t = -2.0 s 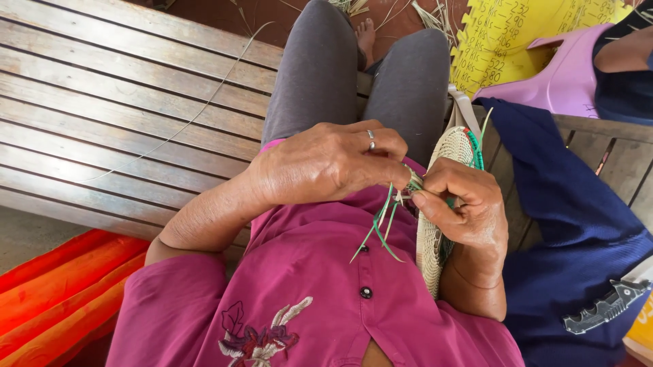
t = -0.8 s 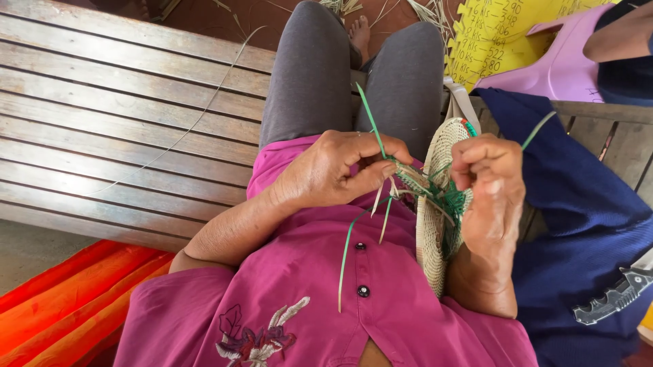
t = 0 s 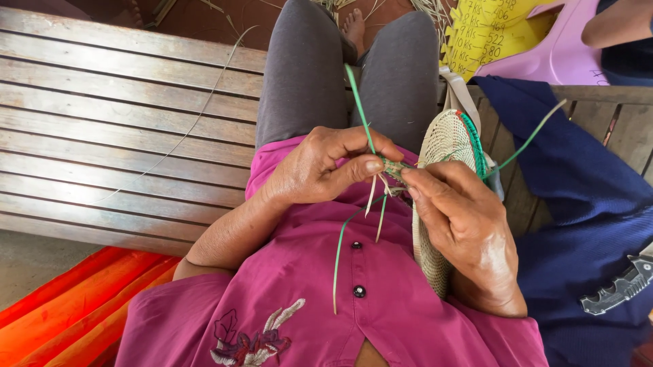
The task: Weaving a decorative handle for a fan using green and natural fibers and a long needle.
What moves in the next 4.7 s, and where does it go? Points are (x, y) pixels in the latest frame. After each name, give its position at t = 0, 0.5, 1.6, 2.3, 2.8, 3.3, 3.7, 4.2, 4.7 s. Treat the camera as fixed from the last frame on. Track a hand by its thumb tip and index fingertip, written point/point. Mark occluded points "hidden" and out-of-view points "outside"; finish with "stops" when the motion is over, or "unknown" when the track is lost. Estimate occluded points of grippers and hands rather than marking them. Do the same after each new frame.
woven fan with green trim and braided handle: (441, 181) (444, 181) (443, 185) (452, 187) stops
left hand: (381, 158)/(400, 153) (383, 169)/(403, 161) (378, 168)/(397, 161) (378, 192)/(391, 200) (382, 177)/(370, 171) (378, 168)/(364, 168) (376, 171)/(366, 175) (378, 172)/(367, 176) (375, 179)/(364, 184)
right hand: (413, 187)/(403, 174) (423, 192)/(407, 174) (399, 179)/(397, 176) (402, 177)/(402, 175) (397, 177)/(401, 175) stops

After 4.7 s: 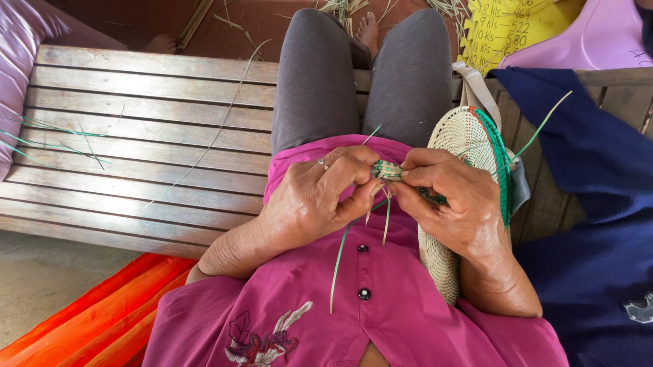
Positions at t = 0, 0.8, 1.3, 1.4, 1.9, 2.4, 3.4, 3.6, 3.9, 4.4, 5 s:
woven fan with green trim and braided handle: (453, 182) (454, 182) (456, 181) (456, 181) (454, 181) (451, 181) (456, 184) (457, 184) (456, 184) (463, 181) (467, 181)
long needle: hidden hidden hidden hidden (405, 176) (407, 185) hidden hidden hidden (479, 234) (422, 183)
left hand: (372, 179)/(361, 185) (374, 178)/(364, 179) (378, 174)/(370, 179) (379, 172)/(371, 176) (382, 175)/(377, 174) (385, 181)/(380, 172) (398, 182)/(405, 159) (403, 186)/(408, 163) (400, 187)/(405, 158) (396, 174)/(398, 180) (395, 173)/(400, 159)
right hand: (394, 177)/(400, 178) (395, 178)/(402, 179) (394, 175)/(401, 176) (394, 176)/(400, 175) (392, 176)/(400, 174) (395, 174)/(397, 174) (422, 203)/(436, 199) (420, 198)/(436, 206) (432, 204)/(450, 214) (431, 235)/(443, 235) (434, 191)/(435, 188)

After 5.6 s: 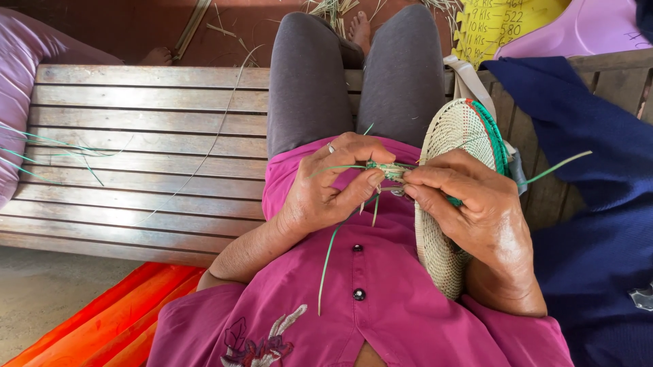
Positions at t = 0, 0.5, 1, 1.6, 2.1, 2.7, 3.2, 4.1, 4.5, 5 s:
long needle: hidden hidden hidden hidden hidden (406, 180) hidden hidden (418, 178) (426, 191)
left hand: (379, 172)/(387, 157) (377, 171)/(387, 157) (376, 169)/(383, 157) (375, 170)/(381, 162) (379, 191)/(390, 183) (376, 186)/(366, 177) (373, 173)/(365, 176) (370, 175)/(365, 179) (376, 175)/(370, 178) (384, 176)/(382, 177)
right hand: (408, 188)/(407, 177) (408, 189)/(406, 176) (400, 184)/(402, 175) (391, 173)/(393, 172) (391, 178)/(400, 175) (391, 179)/(403, 176) (389, 179)/(398, 175) (386, 181)/(400, 179) (387, 176)/(399, 178) (393, 180)/(400, 181)

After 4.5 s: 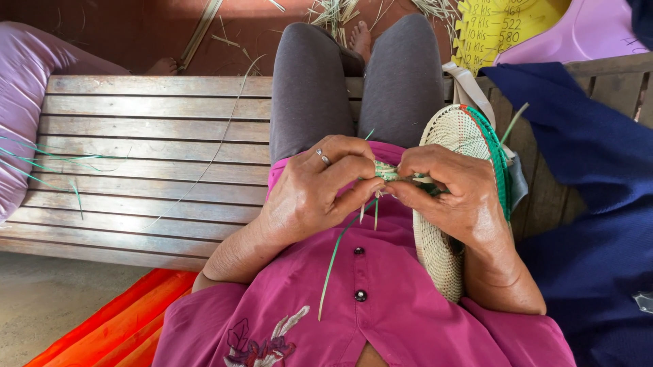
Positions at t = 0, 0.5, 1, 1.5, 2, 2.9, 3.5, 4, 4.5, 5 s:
woven fan with green trim and braided handle: (449, 181) (453, 182) (443, 184) (411, 189) (409, 191) (427, 188) (428, 188) stops
long needle: (416, 179) (425, 191) (452, 195) (484, 199) hidden hidden hidden hidden hidden hidden
left hand: (375, 176)/(370, 179) (383, 177)/(381, 178) (396, 194)/(392, 174) (355, 174)/(384, 169) (368, 172)/(389, 167) (373, 175)/(388, 169) (369, 167)/(386, 162) (375, 171)/(390, 162) (369, 177)/(384, 163) (361, 166)/(380, 165)
right hand: (387, 178)/(398, 179) (392, 182)/(399, 182) (435, 199)/(437, 197) (481, 212)/(470, 179) (382, 194)/(390, 188) (403, 193)/(401, 182) (402, 190)/(396, 179) (401, 189)/(391, 180) (390, 184)/(390, 177) (392, 183)/(396, 176)

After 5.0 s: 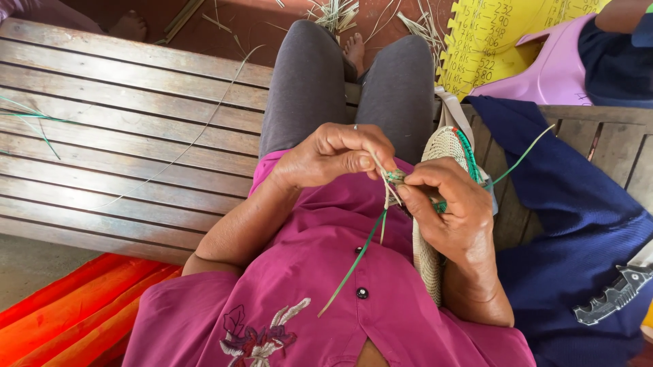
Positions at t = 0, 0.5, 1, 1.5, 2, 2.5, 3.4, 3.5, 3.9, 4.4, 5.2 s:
left hand: (378, 163)/(395, 164) (387, 181)/(385, 182) (380, 173)/(372, 173) (378, 171)/(369, 171) (379, 169)/(369, 170) (385, 171)/(377, 169) (377, 171)/(367, 176) (378, 173)/(368, 176) (380, 171)/(367, 172) (382, 169)/(369, 171) (378, 167)/(375, 164)

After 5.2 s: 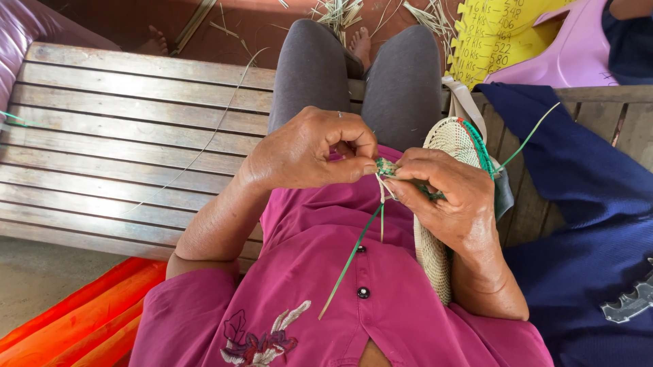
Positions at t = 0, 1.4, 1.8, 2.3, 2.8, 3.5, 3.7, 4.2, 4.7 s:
left hand: (372, 166)/(368, 164) (383, 159)/(383, 160) (395, 162)/(394, 164) (391, 161)/(392, 159) (383, 158)/(385, 157) (396, 189)/(392, 178) (394, 185)/(395, 182) (372, 171)/(367, 173) (372, 169)/(365, 174)
right hand: (386, 177)/(392, 174) (413, 178)/(399, 173) (407, 184)/(402, 180) (407, 182)/(402, 176) (391, 180)/(393, 176) (403, 179)/(403, 179) (407, 177)/(403, 183) (397, 177)/(404, 172) (396, 176)/(402, 173)

